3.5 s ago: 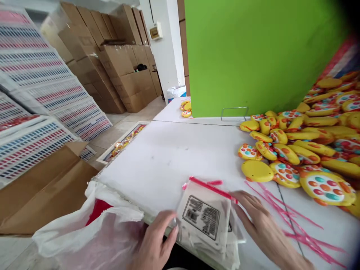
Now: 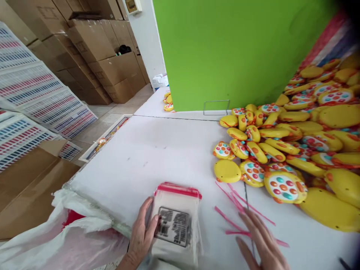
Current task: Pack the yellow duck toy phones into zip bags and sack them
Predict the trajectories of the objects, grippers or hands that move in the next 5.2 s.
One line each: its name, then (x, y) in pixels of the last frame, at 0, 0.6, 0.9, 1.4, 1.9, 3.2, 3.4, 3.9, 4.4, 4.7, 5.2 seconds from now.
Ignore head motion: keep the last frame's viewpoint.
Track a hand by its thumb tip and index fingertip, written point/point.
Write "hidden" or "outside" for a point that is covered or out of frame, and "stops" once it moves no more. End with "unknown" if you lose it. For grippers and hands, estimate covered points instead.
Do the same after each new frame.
stack of clear zip bags: (176, 223) (176, 221) (178, 216) (169, 193) stops
yellow duck toy phone: (227, 171) (227, 171) (225, 164) (200, 174) (191, 194) (193, 202) (192, 201) (193, 202) (165, 159) (165, 152) (165, 152)
yellow duck toy phone: (239, 149) (239, 149) (239, 149) (239, 149) (239, 149) (239, 149) (239, 149) (239, 149) (239, 149) (235, 148) (208, 164)
left hand: (153, 214)/(151, 199) (153, 215)/(150, 201) (153, 215)/(150, 201) (196, 185)/(195, 176) (190, 201)/(187, 179) (180, 186)/(188, 184) (194, 211)/(188, 181) (185, 196)/(189, 183) (162, 159)/(162, 157) (157, 165)/(158, 162) (185, 160)/(196, 168)
right hand: (239, 239)/(239, 212) (238, 178)/(225, 164) (230, 169)/(222, 158) (208, 176)/(205, 170) (204, 189)/(199, 182) (196, 192)/(193, 191) (196, 193)/(194, 191) (201, 193)/(198, 188) (231, 173)/(233, 165) (234, 153)/(236, 144) (216, 167)/(212, 153)

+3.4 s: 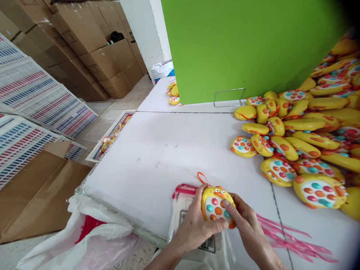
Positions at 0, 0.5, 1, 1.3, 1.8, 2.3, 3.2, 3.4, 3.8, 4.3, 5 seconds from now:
yellow duck toy phone: (218, 207) (218, 207) (179, 160) (178, 150) stops
yellow duck toy phone: (262, 146) (262, 146) (262, 146) (259, 145) (235, 168) (224, 178) (224, 195) (222, 193) (220, 189) (175, 137) (165, 132)
yellow duck toy phone: (244, 146) (244, 146) (244, 146) (244, 146) (244, 146) (244, 146) (244, 146) (244, 146) (244, 146) (237, 147) (230, 173)
left hand: (229, 224)/(212, 186) (213, 204)/(213, 188) (177, 161)/(177, 158) (173, 167)/(173, 164) (206, 162)/(219, 170) (226, 182)/(217, 169) (225, 187)/(221, 187) (221, 185)/(221, 184) (225, 194)/(218, 176) (179, 150)/(180, 149) (223, 167)/(221, 163)
right hand: (223, 200)/(218, 195) (230, 200)/(221, 191) (261, 175)/(259, 165) (259, 150)/(260, 140) (247, 171)/(241, 155) (237, 187)/(234, 172) (237, 198)/(231, 179) (238, 197)/(232, 180) (230, 190)/(225, 178) (240, 148)/(237, 143) (233, 172)/(232, 162)

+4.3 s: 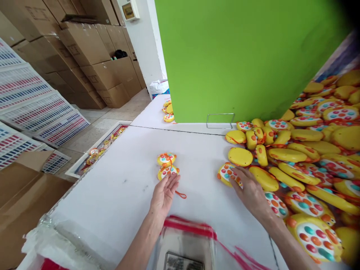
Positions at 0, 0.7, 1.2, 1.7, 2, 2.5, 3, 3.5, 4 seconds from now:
yellow duck toy phone: (166, 159) (157, 153) stops
yellow duck toy phone: (229, 174) (221, 209) (216, 214) (222, 226) (223, 234) (219, 232) (217, 231) (212, 232) (219, 226)
left hand: (169, 175)/(171, 174) (215, 203)/(213, 194) (209, 208)/(207, 200) (217, 229)/(214, 215) (223, 244)/(217, 216) (220, 241)/(213, 215) (204, 211)/(214, 214) (215, 239)/(208, 211) (208, 224)/(202, 207)
right hand: (232, 177)/(229, 170) (225, 209)/(224, 197) (227, 224)/(231, 204) (225, 230)/(226, 204) (229, 228)/(224, 208) (233, 235)/(227, 208) (228, 230)/(221, 211) (223, 230)/(218, 214) (220, 232)/(217, 213)

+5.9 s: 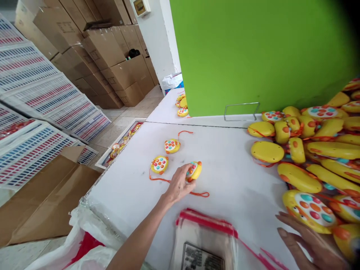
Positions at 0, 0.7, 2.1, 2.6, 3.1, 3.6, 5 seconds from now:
yellow duck toy phone: (194, 171) (243, 215) (180, 165) stops
yellow duck toy phone: (310, 211) (310, 211) (259, 206) (249, 222) (250, 233) (262, 251) (214, 175)
yellow duck toy phone: (349, 241) (349, 241) (349, 241) (349, 241) (349, 241) (349, 241) (317, 256)
left hand: (192, 181)/(194, 166) (237, 223)/(251, 211) (250, 214)/(243, 193) (250, 222)/(237, 200) (244, 221)/(243, 215) (254, 260)/(246, 225) (264, 228)/(259, 222)
right hand: (278, 233)/(274, 217) (241, 219)/(241, 207) (276, 210)/(273, 213) (271, 225)/(261, 208) (257, 247)/(257, 216) (269, 264)/(261, 245) (311, 265)/(310, 235)

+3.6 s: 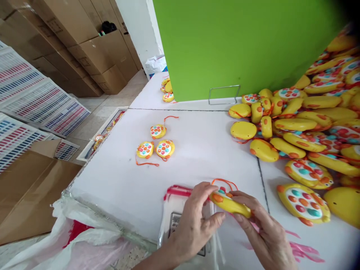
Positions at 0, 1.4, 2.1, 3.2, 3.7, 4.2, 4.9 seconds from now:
yellow duck toy phone: (231, 203) (193, 147) stops
yellow duck toy phone: (304, 203) (272, 203) (232, 203) (240, 210) (212, 172) (180, 136) (183, 139)
yellow duck toy phone: (344, 205) (344, 205) (344, 205) (344, 205) (344, 205) outside (254, 195)
left hand: (226, 213)/(222, 189) (235, 189)/(233, 186) (241, 215)/(229, 185) (223, 189)/(236, 220) (214, 173)/(208, 167) (183, 144)/(174, 139) (234, 207)/(241, 176)
right hand: (238, 215)/(233, 202) (268, 211)/(270, 191) (246, 206)/(239, 192) (245, 222)/(241, 206) (285, 208)/(290, 192) outside (260, 197)/(253, 188)

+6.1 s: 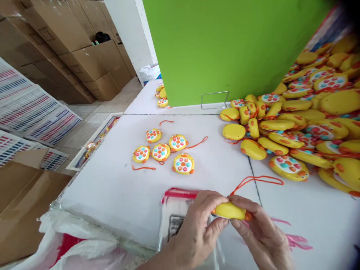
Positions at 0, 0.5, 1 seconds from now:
yellow duck toy phone: (231, 211) (219, 219) outside
left hand: (229, 221)/(234, 203) (212, 249)/(210, 218) outside/(195, 242)
right hand: (231, 218)/(231, 205) (226, 226)/(225, 199) outside/(207, 269)

